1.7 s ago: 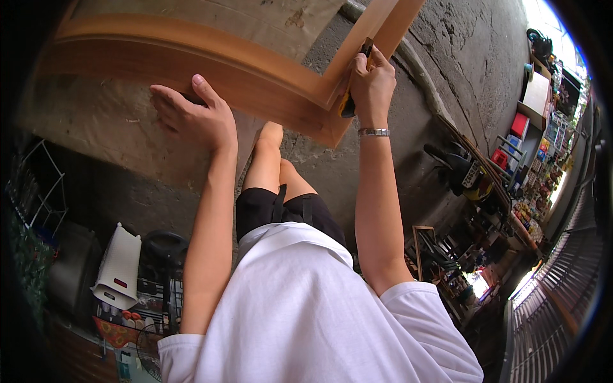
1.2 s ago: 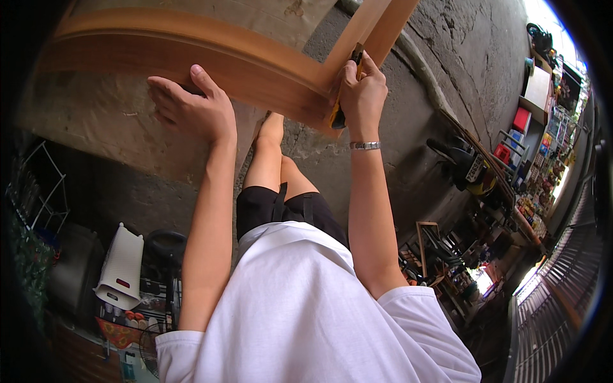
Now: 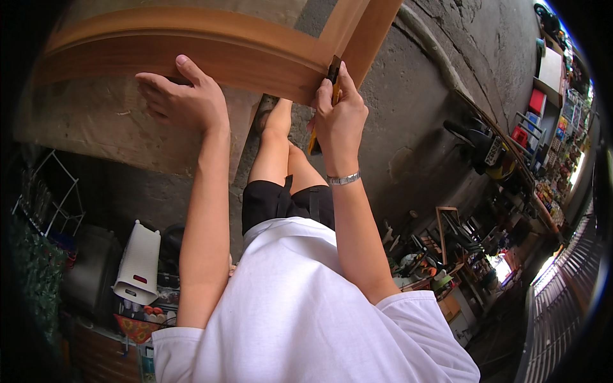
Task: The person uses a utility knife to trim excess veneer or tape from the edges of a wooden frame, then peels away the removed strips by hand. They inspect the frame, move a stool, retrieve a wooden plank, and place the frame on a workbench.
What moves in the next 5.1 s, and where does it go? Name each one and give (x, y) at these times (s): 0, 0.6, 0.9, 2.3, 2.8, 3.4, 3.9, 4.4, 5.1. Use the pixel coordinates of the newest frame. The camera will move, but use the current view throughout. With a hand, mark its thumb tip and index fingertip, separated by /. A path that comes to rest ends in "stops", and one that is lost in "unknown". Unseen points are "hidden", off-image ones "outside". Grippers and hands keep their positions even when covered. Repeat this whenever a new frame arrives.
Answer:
wooden picture frame: (213, 46) (211, 48) (212, 48) outside outside stops
yellow and black utility knife: (325, 105) (318, 119) (318, 119) (414, 187) (461, 64) outside hidden hidden hidden
right hand: (325, 83)/(338, 68) (317, 100)/(332, 82) (316, 101)/(332, 82) (413, 182)/(412, 186) (465, 49)/(463, 55) unknown

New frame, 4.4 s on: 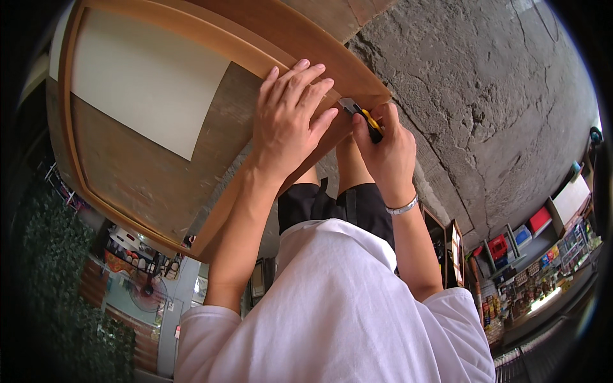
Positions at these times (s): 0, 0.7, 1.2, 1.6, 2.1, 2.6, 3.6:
yellow and black utility knife: (364, 119) (399, 13) outside outside stops
tan masking tape strips: hidden hidden (321, 89) (314, 93) (284, 92) (205, 96) hidden
left hand: (332, 109)/(330, 81) (331, 101)/(326, 98) (321, 106)/(318, 105) (312, 113)/(309, 110) (282, 128)/(276, 123) (209, 172)/(199, 167) (192, 282)/(198, 281)
right hand: (356, 118)/(375, 117) (392, 10)/(404, 11) outside (341, 105)/(341, 99) (342, 112)/(343, 103) (343, 93)/(341, 80) unknown

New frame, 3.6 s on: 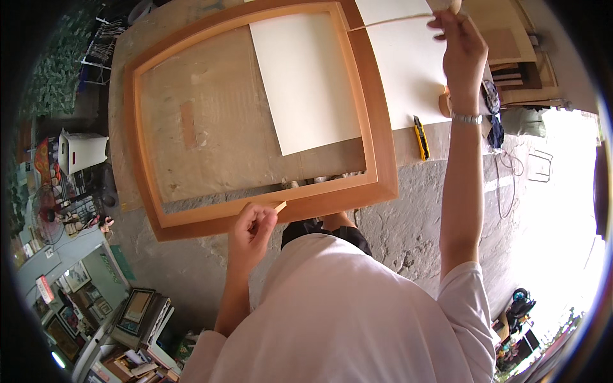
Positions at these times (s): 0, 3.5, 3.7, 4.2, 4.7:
tan masking tape strips: (402, 18) (134, 130) (130, 129) (140, 118) (104, 155)
left hand: (273, 213)/(273, 218) (168, 213)/(166, 209) (164, 212)/(161, 207) (156, 191)/(155, 189) (102, 167)/(103, 163)

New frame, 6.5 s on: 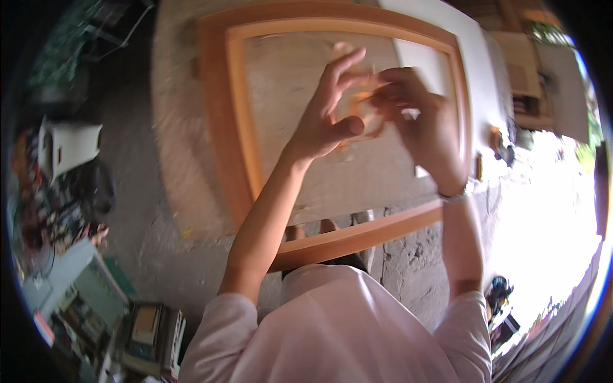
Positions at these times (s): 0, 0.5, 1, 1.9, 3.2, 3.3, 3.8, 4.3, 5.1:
tan masking tape strips: (362, 98) (352, 101) (356, 115) (356, 113) hidden hidden (503, 296) (480, 285) (497, 233)
left hand: (357, 111)/(358, 61) (365, 115)/(358, 95) (372, 125)/(378, 107) (373, 121)/(372, 113) unknown
right hand: (391, 104)/(388, 79) (402, 109)/(396, 94) (456, 47)/(450, 45) (446, 24)/(447, 28) unknown

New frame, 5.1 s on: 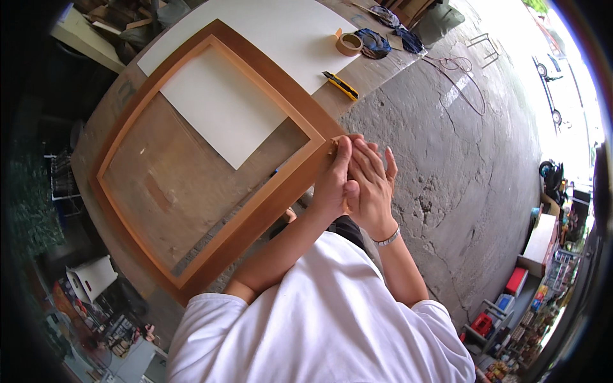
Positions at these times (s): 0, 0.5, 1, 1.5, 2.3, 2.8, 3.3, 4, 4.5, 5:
wooden picture frame: (209, 153) (209, 153) (209, 153) (209, 153) (209, 153) (228, 178) (221, 181) (207, 192) (218, 225) (234, 239)
tan masking tape strips: (337, 151) (378, 110) (372, 80) hidden hidden hidden hidden hidden hidden hidden
left hand: (334, 140)/(357, 139) (364, 97)/(385, 93) (336, 94)/(362, 74) (367, 126)/(363, 130) (325, 180)/(314, 167) (260, 247)/(254, 238) (226, 283)/(221, 276) (168, 309)/(164, 305) (174, 292)/(168, 286) (184, 280)/(177, 274)
right hand: (343, 181)/(344, 153) (373, 117)/(367, 99) (390, 115)/(368, 103) (388, 36)/(386, 42) (371, 86)/(375, 85) (335, 147)/(373, 141) (336, 141)/(375, 141) (274, 198)/(318, 194) (220, 257)/(255, 254) (192, 282)/(222, 279)

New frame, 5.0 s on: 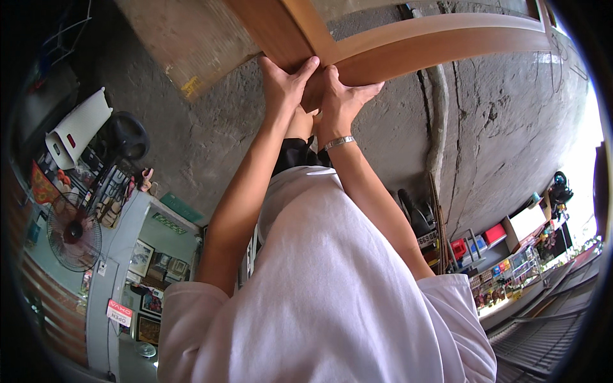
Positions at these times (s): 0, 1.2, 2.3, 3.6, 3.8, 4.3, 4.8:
wooden picture frame: (369, 34) (348, 66) outside hidden outside outside outside
left hand: (316, 57)/(282, 49) (313, 53)/(278, 45) (172, 17)/(164, 21) outside (172, 53)/(169, 57) (272, 67)/(258, 86) (283, 64)/(277, 80)
right hand: (329, 67)/(383, 77) (354, 61)/(407, 71) (406, 87)/(387, 76) (532, 139)/(520, 131) (544, 77)/(535, 81) (542, 31)/(551, 40) (519, 31)/(538, 57)

